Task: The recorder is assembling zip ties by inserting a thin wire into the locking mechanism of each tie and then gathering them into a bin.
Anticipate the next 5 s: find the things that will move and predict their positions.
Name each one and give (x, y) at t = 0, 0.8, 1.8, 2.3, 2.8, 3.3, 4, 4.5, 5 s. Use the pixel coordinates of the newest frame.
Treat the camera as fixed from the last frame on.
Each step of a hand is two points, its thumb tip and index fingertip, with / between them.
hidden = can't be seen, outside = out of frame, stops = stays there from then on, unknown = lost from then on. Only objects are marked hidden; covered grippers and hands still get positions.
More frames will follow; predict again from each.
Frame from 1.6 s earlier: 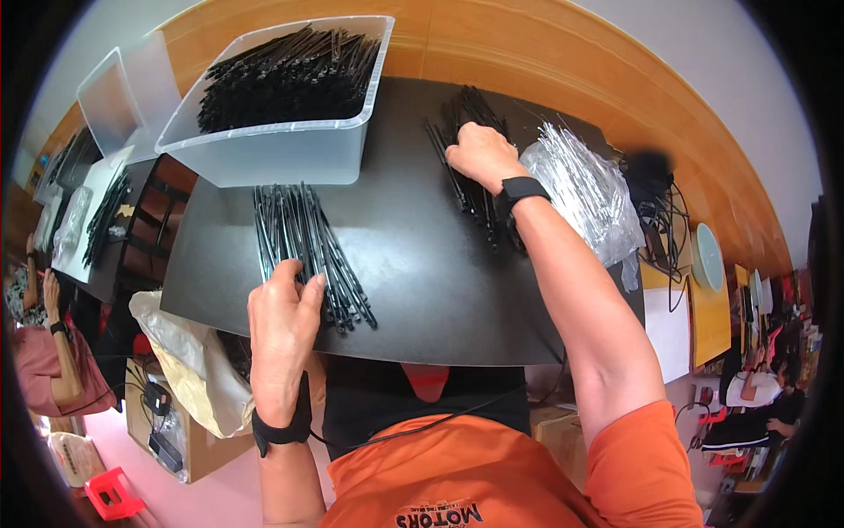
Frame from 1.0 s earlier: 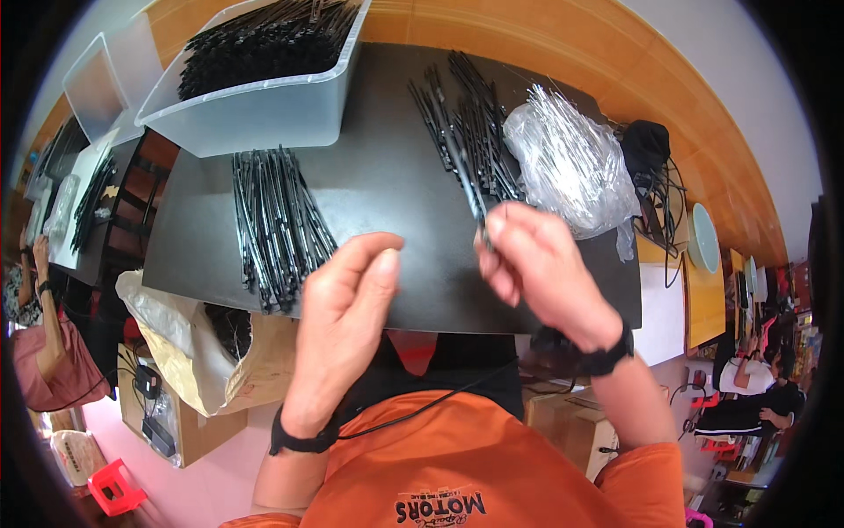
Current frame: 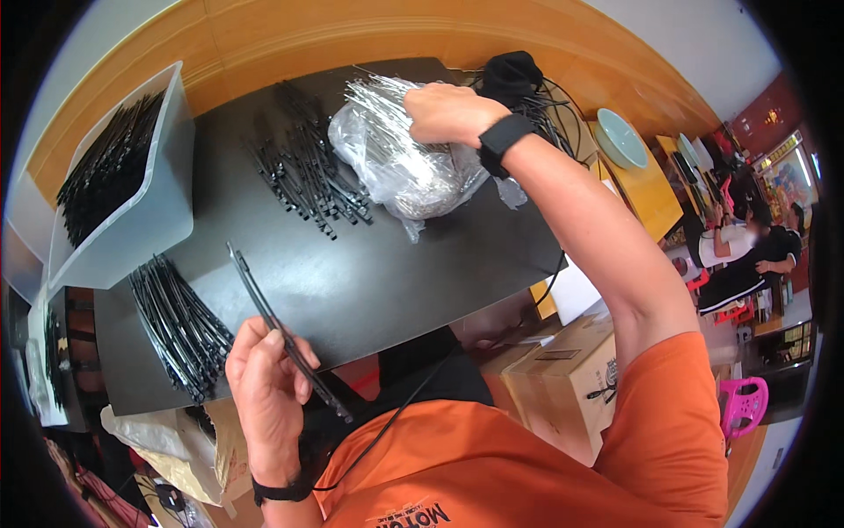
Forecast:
black hinged plastic tie: (281, 337) (290, 351) (280, 351) (295, 350) (298, 355) (312, 386) (310, 401) (305, 405) (301, 402)
thin hooked silver wire: hidden (412, 52) (473, 121) (509, 233) (433, 291) (337, 351) (339, 385) (334, 385) (327, 384)
left hand: (271, 331)/(282, 333) (283, 349)/(296, 350) (275, 358)/(286, 358) (289, 354)/(300, 357) (293, 363)/(305, 359) (292, 383)/(308, 374) (284, 396)/(302, 380) (280, 402)/(296, 381) (285, 411)/(301, 386)
right hand: (429, 123)/(436, 119) (438, 92)/(440, 99) (470, 147)/(473, 155) (534, 253)/(531, 257) (434, 315)/(430, 309) (344, 352)/(341, 355) (347, 389)/(344, 392) (340, 386)/(339, 388) (326, 375)/(319, 372)

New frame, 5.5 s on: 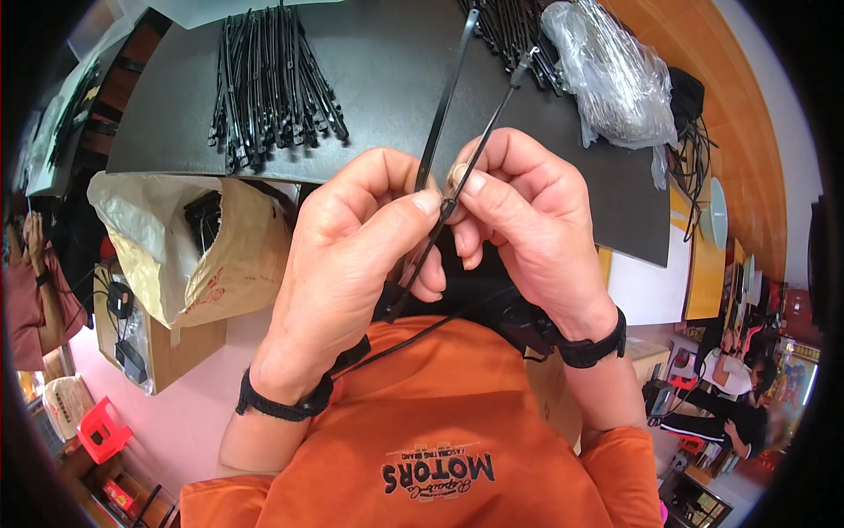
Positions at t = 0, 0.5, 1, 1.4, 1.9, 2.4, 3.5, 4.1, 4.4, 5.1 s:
black hinged plastic tie: (435, 178) (428, 163) (445, 167) (441, 174) (432, 177) (437, 181) (451, 196) (457, 198) (465, 192) (424, 140)
thin hooked silver wire: (464, 174) (469, 150) (482, 156) (484, 160) (470, 153) (485, 170) (488, 184) (497, 191) (505, 183) (435, 116)
left hand: (429, 195)/(437, 197) (417, 173)/(431, 189) (439, 185)/(442, 187) (440, 195)/(443, 194) (439, 195)/(443, 203) (448, 213)/(441, 218) (450, 213)/(455, 226) (459, 219)/(460, 231) (464, 228)/(468, 238) (408, 195)/(404, 211)
right hand: (469, 174)/(456, 175) (466, 164)/(457, 168) (472, 161)/(467, 173) (474, 166)/(470, 180) (482, 173)/(483, 207) (480, 179)/(480, 201) (489, 173)/(490, 196) (492, 192)/(505, 211) (506, 189)/(505, 210) (482, 148)/(472, 160)

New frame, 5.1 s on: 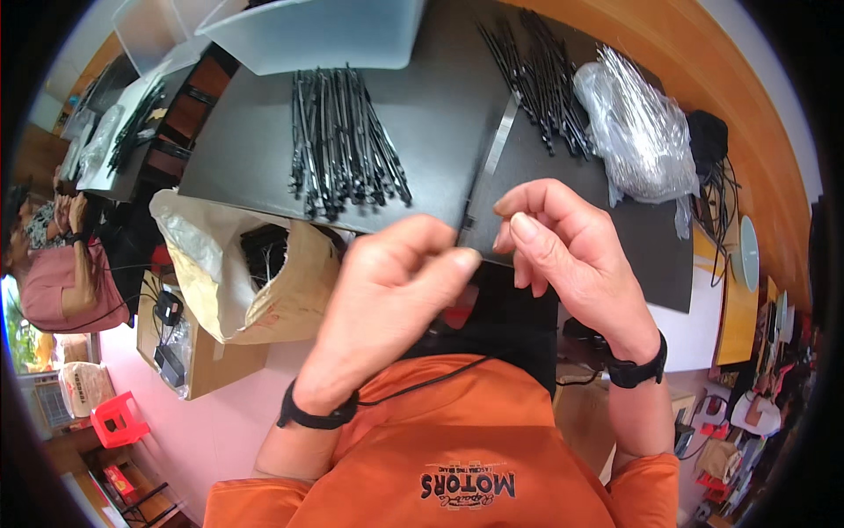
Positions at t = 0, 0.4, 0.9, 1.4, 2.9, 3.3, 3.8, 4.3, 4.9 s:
black hinged plastic tie: (471, 211) (280, 155) hidden hidden hidden hidden hidden hidden hidden
black hinged plastic tie: hidden hidden hidden hidden (498, 216) (500, 218) (500, 222) (522, 211) (503, 214)
thin hooked silver wire: hidden hidden hidden hidden hidden hidden hidden (676, 106) (617, 164)
left hand: (457, 255)/(453, 266) (289, 144)/(286, 152) (312, 141)/(302, 140) (473, 237)/(466, 232) (506, 231)/(501, 254) (509, 234)/(502, 259) (509, 238)/(504, 263) (533, 226)/(527, 251) (510, 224)/(516, 218)
right hand: (515, 220)/(508, 227) (496, 214)/(495, 215) (562, 112)/(563, 107) (507, 113)/(518, 118) (651, 134)/(654, 133) (660, 124)/(665, 127) (665, 110)/(672, 125) (675, 111)/(663, 121) (588, 173)/(578, 178)

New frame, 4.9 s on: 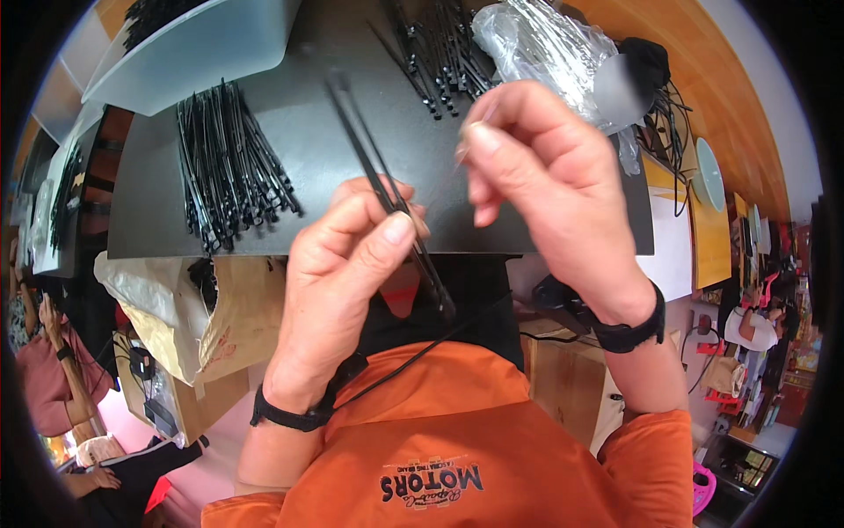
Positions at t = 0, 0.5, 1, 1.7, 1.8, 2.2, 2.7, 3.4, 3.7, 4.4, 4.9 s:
black hinged plastic tie: (393, 205) (385, 224) (396, 244) (376, 269) (373, 268) (374, 270) (380, 273) (402, 255) (395, 255) (395, 268) (386, 266)
thin hooked silver wire: (528, 111) (455, 199) (442, 244) (426, 259) (424, 258) (422, 260) (428, 254) (439, 246) (460, 246) (448, 243) (442, 242)
left hand: (399, 215)/(414, 203) (381, 227)/(386, 261) (384, 246)/(400, 278) (365, 268)/(388, 297) (359, 268)/(382, 296) (363, 269)/(385, 294) (361, 267)/(392, 291) (397, 255)/(421, 292) (395, 241)/(411, 280) (384, 246)/(405, 284) (372, 249)/(395, 287)
right hand: (480, 132)/(470, 142) (478, 180)/(464, 191) (464, 223)/(449, 239) (449, 235)/(432, 247) (447, 235)/(430, 248) (440, 235)/(425, 247) (443, 230)/(427, 239) (457, 223)/(441, 243) (480, 222)/(459, 236) (465, 216)/(452, 231) (463, 219)/(443, 225)

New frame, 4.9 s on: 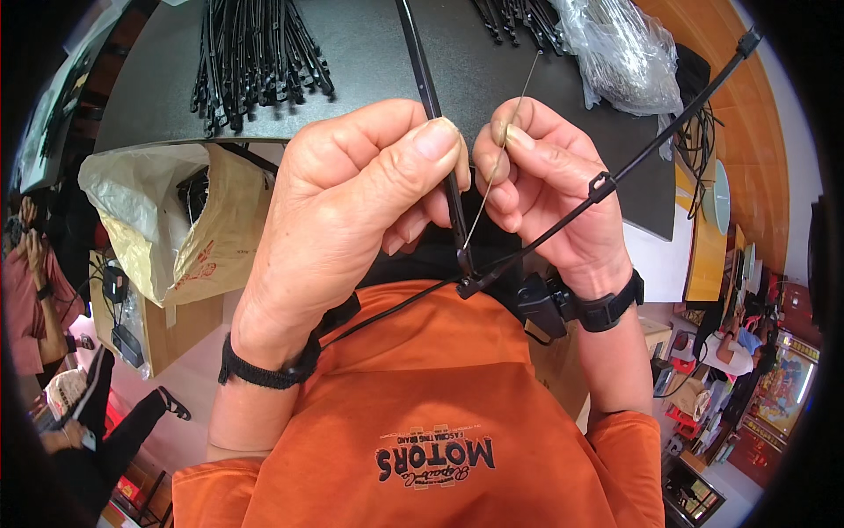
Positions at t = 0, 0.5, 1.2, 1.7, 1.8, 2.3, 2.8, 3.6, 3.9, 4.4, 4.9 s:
black hinged plastic tie: (448, 148) (450, 139) (467, 133) (484, 129) (487, 130) (488, 126) (465, 121) (455, 132) (451, 129) (457, 135) (437, 137)
thin hooked silver wire: (502, 148) (510, 150) (536, 136) (533, 141) (532, 141) (523, 126) (508, 134) (496, 137) (493, 134) (503, 109) (472, 113)
left hand: (441, 120)/(448, 180) (449, 122)/(457, 189) (472, 130)/(475, 193) (495, 133)/(493, 176) (499, 131)/(498, 178) (511, 134)/(502, 175) (473, 115)/(468, 171) (465, 124)/(459, 175) (454, 133)/(454, 179) (464, 144)/(462, 165) (446, 127)/(454, 148)
right hand: (532, 128)/(508, 130) (540, 130)/(520, 144) (562, 114)/(530, 123) (562, 118)/(539, 127) (557, 118)/(537, 124) (540, 109)/(520, 114) (523, 121)/(503, 130) (512, 122)/(496, 130) (511, 114)/(497, 129) (511, 99)/(504, 117) (547, 138)/(522, 106)

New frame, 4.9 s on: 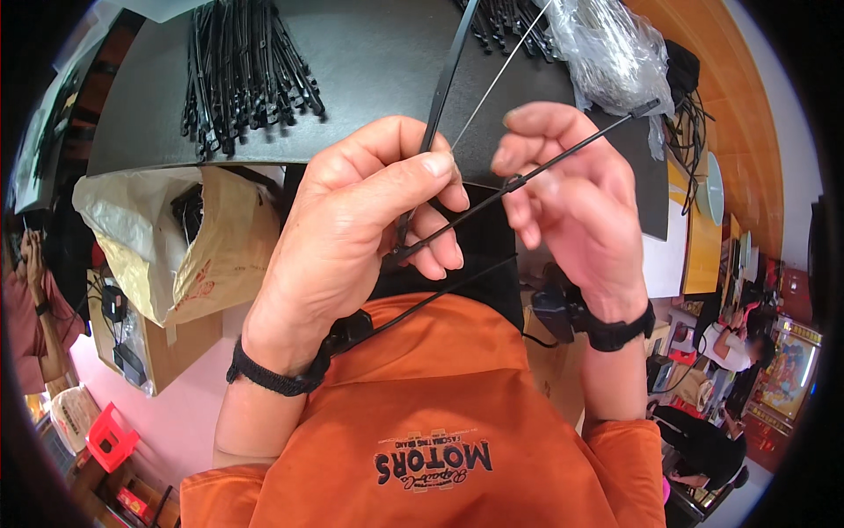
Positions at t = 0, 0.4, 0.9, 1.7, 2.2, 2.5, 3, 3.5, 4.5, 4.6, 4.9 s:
black hinged plastic tie: (430, 158) (443, 158) (448, 151) (466, 163) (453, 163) (445, 136) hidden hidden hidden hidden hidden
thin hooked silver wire: (464, 132) (488, 133) (507, 148) (518, 149) hidden hidden hidden hidden hidden hidden hidden
bunch of assembled black ties: (245, 77) (245, 77) (245, 77) (245, 77) (245, 77) (245, 77) (245, 77) (245, 77) (212, 56) (217, 55) (239, 53)
left hand: (438, 149)/(447, 168) (449, 162)/(454, 167) (461, 189)/(443, 181) (451, 189)/(439, 195) (428, 191)/(432, 206) (442, 176)/(452, 186) (369, 114)/(373, 113) (469, 160)/(458, 147) (168, 73)/(178, 73) (177, 66)/(190, 68) (235, 13)/(246, 32)
right hand: (540, 154)/(514, 120) (536, 140)/(509, 135) (527, 147)/(505, 128) (521, 147)/(507, 149) (493, 157)/(497, 157) (495, 130)/(500, 144) (417, 90)/(463, 87) (456, 48)/(485, 71) (268, 32)/(317, 33) (262, 33)/(310, 30) (263, 32)/(285, 34)

